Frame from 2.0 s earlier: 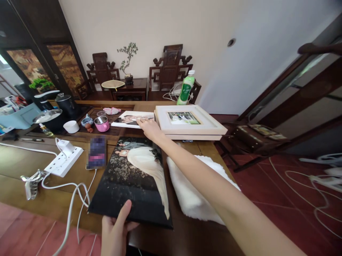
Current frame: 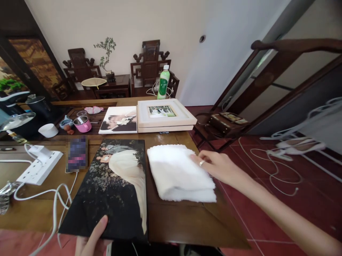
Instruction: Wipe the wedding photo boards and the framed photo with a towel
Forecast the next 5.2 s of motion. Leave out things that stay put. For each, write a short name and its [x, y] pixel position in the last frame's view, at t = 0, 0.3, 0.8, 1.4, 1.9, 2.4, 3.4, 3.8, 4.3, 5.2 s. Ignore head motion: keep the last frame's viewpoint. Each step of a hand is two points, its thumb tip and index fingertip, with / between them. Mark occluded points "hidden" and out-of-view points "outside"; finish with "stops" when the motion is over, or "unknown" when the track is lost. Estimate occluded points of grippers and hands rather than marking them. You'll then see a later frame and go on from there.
large dark wedding photo board: [114, 181] [116, 180] [116, 180] [127, 188] [145, 193] [146, 175] [150, 163] [154, 163] stops
folded white towel: [179, 173] [179, 173] [178, 166] [210, 152] [197, 153] [179, 163] [176, 161] [178, 144] [179, 155] [178, 147]
left hand: [110, 213]/[100, 201] [113, 211]/[104, 200] [109, 213]/[99, 199] [104, 215]/[100, 201] [116, 200]/[116, 194] [126, 173]/[118, 165] [125, 158]/[119, 144] [129, 162]/[128, 150] [126, 160]/[128, 149] [126, 161]/[127, 149]
right hand: [191, 157]/[202, 165] [196, 163]/[203, 169] [161, 193]/[162, 186] [215, 145]/[219, 143] [198, 164]/[198, 173] [174, 183]/[168, 183] [182, 172]/[172, 178] [189, 156]/[171, 158] [188, 169]/[170, 171] [190, 162]/[169, 162]

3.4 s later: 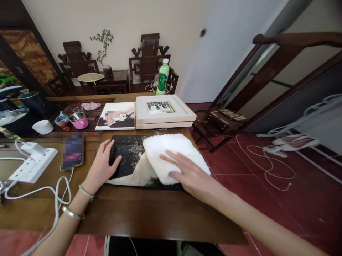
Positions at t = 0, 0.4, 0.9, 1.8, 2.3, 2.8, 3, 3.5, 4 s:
folded white towel: [174, 158] [177, 141] [178, 152] [176, 144] [182, 171] [180, 146] [182, 177] [169, 144] [163, 189]
left hand: [121, 155]/[116, 141] [126, 160]/[125, 147] stops
right hand: [180, 169]/[170, 176] [188, 153]/[169, 155] [186, 166]/[167, 169] [187, 159]/[167, 159] [187, 188]/[175, 195] [188, 162]/[167, 160] [187, 198]/[172, 201] [178, 160]/[158, 158] [152, 209]/[151, 211]

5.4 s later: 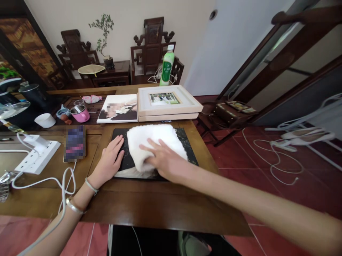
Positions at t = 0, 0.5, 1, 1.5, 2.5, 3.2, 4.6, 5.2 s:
folded white towel: [156, 146] [156, 143] [158, 151] [154, 136] [142, 151] [147, 133] [194, 185] [182, 127]
left hand: [123, 151]/[126, 139] [122, 151]/[126, 139] [122, 150]/[126, 139] [121, 151]/[126, 139] [113, 144]/[116, 130] [125, 151]/[131, 142] stops
right hand: [159, 163]/[143, 162] [156, 161]/[142, 158] [161, 169]/[144, 168] [153, 154]/[139, 149] [135, 168]/[129, 169] [149, 145]/[132, 142] [197, 208]/[194, 220] [193, 140]/[175, 139]

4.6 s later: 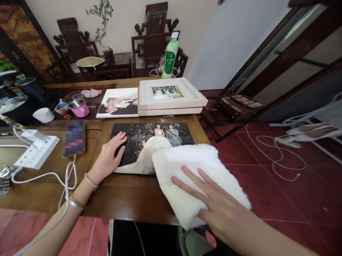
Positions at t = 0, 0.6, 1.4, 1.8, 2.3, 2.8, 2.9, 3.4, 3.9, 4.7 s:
folded white towel: [197, 181] [184, 122] [191, 146] [185, 128] [186, 171] [169, 121] [171, 125] [171, 169] [162, 122] [157, 131]
right hand: [199, 204]/[195, 216] [196, 134]/[177, 134] [202, 165]/[183, 168] [191, 146]/[169, 143] [187, 192]/[182, 201] [175, 134]/[157, 135] [177, 140]/[159, 141] [175, 187]/[168, 194] [169, 136]/[152, 137] [163, 146]/[145, 145]

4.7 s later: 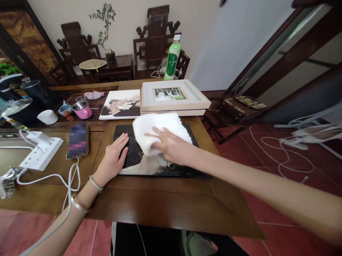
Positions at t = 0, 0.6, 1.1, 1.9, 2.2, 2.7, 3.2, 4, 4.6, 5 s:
folded white towel: [161, 133] [165, 167] [156, 130] [165, 166] [153, 126] [156, 148] [166, 143] [170, 153] [130, 126] [162, 126]
left hand: [128, 148]/[131, 138] [128, 146]/[131, 136] [127, 146]/[130, 136] [127, 146]/[131, 137] [127, 146]/[131, 137] [126, 146]/[131, 136] [127, 147]/[130, 137] [128, 147]/[131, 137] [128, 149]/[134, 145] [128, 149]/[133, 139]
right hand: [167, 148]/[148, 148] [161, 188]/[151, 188] [161, 144]/[142, 144] [169, 187]/[149, 185] [157, 139]/[139, 139] [154, 171]/[142, 167] [170, 161]/[149, 157] [181, 173]/[156, 172] [132, 138]/[117, 138] [168, 135]/[152, 136]

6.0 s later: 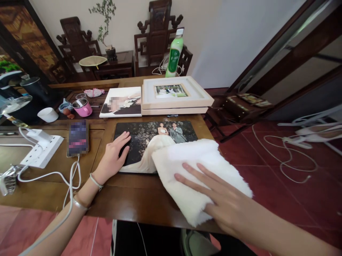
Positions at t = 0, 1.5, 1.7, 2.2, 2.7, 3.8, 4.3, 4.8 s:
folded white towel: [198, 176] [198, 152] [190, 127] [199, 148] [196, 152] [187, 160] [181, 128] [188, 178]
right hand: [206, 200]/[205, 216] [209, 172]/[197, 180] [200, 142]/[183, 143] [208, 169]/[200, 178] [208, 170]/[198, 180] [192, 178]/[180, 184] [186, 146]/[169, 146] [192, 198]/[189, 208]

